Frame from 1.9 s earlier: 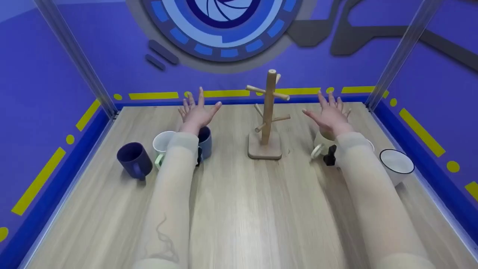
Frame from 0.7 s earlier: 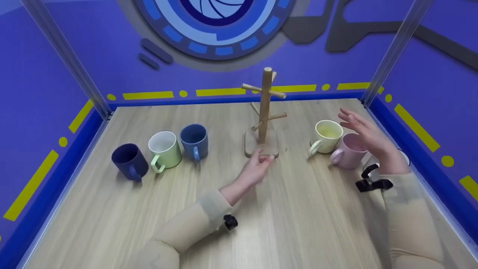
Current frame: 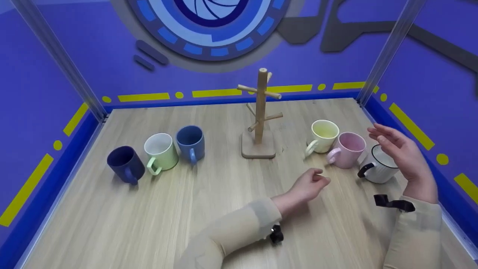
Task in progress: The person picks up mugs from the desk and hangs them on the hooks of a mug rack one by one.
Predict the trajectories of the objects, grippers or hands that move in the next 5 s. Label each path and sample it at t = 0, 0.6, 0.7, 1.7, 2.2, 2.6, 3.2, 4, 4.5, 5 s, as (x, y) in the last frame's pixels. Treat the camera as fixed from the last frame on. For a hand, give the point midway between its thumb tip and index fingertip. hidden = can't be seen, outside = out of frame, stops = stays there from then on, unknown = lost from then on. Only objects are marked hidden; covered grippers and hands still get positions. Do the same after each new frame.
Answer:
white mug with black handle: (380, 164) (383, 163) (382, 163) (377, 168) (362, 161) (337, 152) (301, 152) (256, 145) stops
left hand: (328, 177) (355, 173) (357, 172) (363, 172) (353, 155) (336, 142) (304, 137) (245, 141) stops
right hand: (375, 135) (381, 153) (381, 154) (376, 158) (362, 155) (341, 155) (309, 155) (267, 143) stops

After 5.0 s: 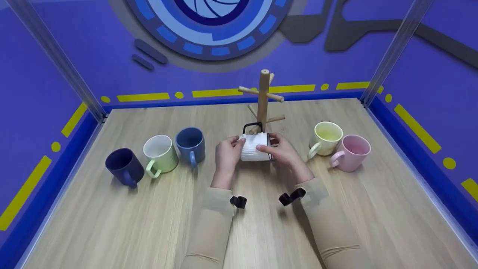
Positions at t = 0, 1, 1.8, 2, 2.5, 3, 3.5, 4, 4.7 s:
white mug with black handle: (255, 146) (258, 146) (249, 137) (246, 135) (246, 129) (241, 125) stops
left hand: (244, 141) (258, 130) (248, 118) (247, 115) (248, 112) (261, 125) (269, 132) stops
right hand: (266, 143) (282, 118) (275, 128) (271, 132) (266, 133) (266, 134) (301, 132) (351, 145) (351, 149)

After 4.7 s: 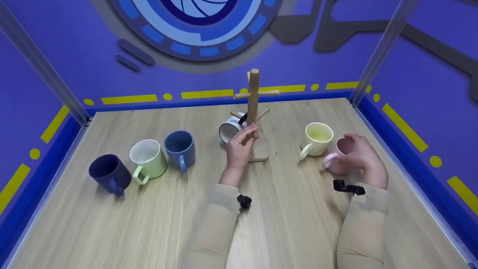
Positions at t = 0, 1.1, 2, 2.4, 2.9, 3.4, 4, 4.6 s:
pink mug: (341, 155) (279, 154) (260, 148) stops
left hand: (260, 134) (253, 135) (253, 151) (254, 150) (253, 152) (250, 133) (261, 135) (260, 135)
right hand: (342, 150) (288, 147) (270, 146) (269, 146) (268, 146) (267, 146) (269, 141) (270, 113)

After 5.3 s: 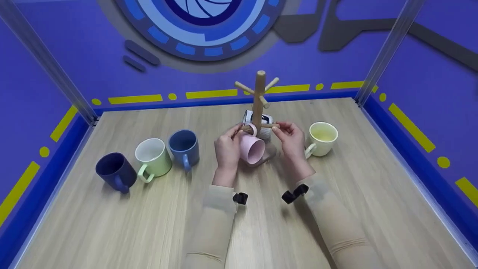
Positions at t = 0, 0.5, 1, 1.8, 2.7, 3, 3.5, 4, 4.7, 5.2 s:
white mug with black handle: (260, 123) (267, 128) (273, 128) stops
pink mug: (251, 148) (243, 148) (240, 140) (234, 136) stops
pale yellow mug: (321, 138) (321, 138) (321, 138) (321, 138) (318, 139) (318, 140) (319, 146) (311, 145) (294, 148) (281, 158)
left hand: (244, 130) (236, 129) (239, 126) (263, 137) (265, 139) (266, 139) (265, 139) (265, 139) (272, 148) (273, 162)
right hand: (277, 129) (269, 139) (262, 142) (281, 138) (322, 138) (323, 137) (323, 142) (315, 139) (298, 141) (285, 150)

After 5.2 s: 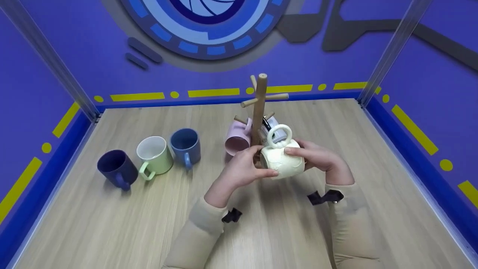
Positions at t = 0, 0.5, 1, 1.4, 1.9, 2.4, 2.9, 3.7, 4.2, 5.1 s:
pale yellow mug: (282, 158) (272, 160) (267, 160) (264, 158) (262, 157) (261, 158) stops
steel blue mug: (185, 146) (185, 146) (185, 146) (185, 146) (185, 146) (185, 146) (185, 144) (202, 159) (206, 167) (230, 133)
left hand: (274, 162) (263, 165) (260, 164) (258, 163) (252, 166) (195, 167) (194, 165) (194, 165) (201, 163) (213, 139)
right hand: (286, 150) (276, 157) (271, 156) (269, 156) (269, 158) (269, 156) (276, 151) (220, 164) (213, 169) (246, 136)

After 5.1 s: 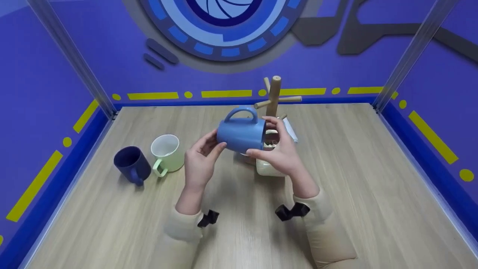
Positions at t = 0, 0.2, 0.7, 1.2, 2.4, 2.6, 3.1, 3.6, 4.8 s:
white mug with black handle: (290, 131) (290, 131) (290, 131) (290, 131) (290, 131) (290, 131) (289, 142) (280, 158) (273, 161)
pale yellow mug: (269, 167) (269, 167) (269, 167) (269, 167) (269, 167) (269, 167) (263, 164) (250, 159) (242, 153)
steel blue mug: (242, 134) (250, 130) (257, 129) (260, 128) (267, 130) (266, 130) (262, 128) (252, 119) (246, 115)
wooden mug rack: (272, 110) (272, 110) (272, 110) (272, 110) (272, 110) (276, 109) (275, 114) (271, 127) (265, 129)
left hand: (225, 139) (231, 138) (238, 139) (241, 136) (265, 107) (266, 108) (261, 104) (258, 96) (231, 119)
right hand: (258, 137) (266, 132) (272, 128) (274, 127) (289, 111) (296, 101) (293, 107) (279, 117) (269, 118)

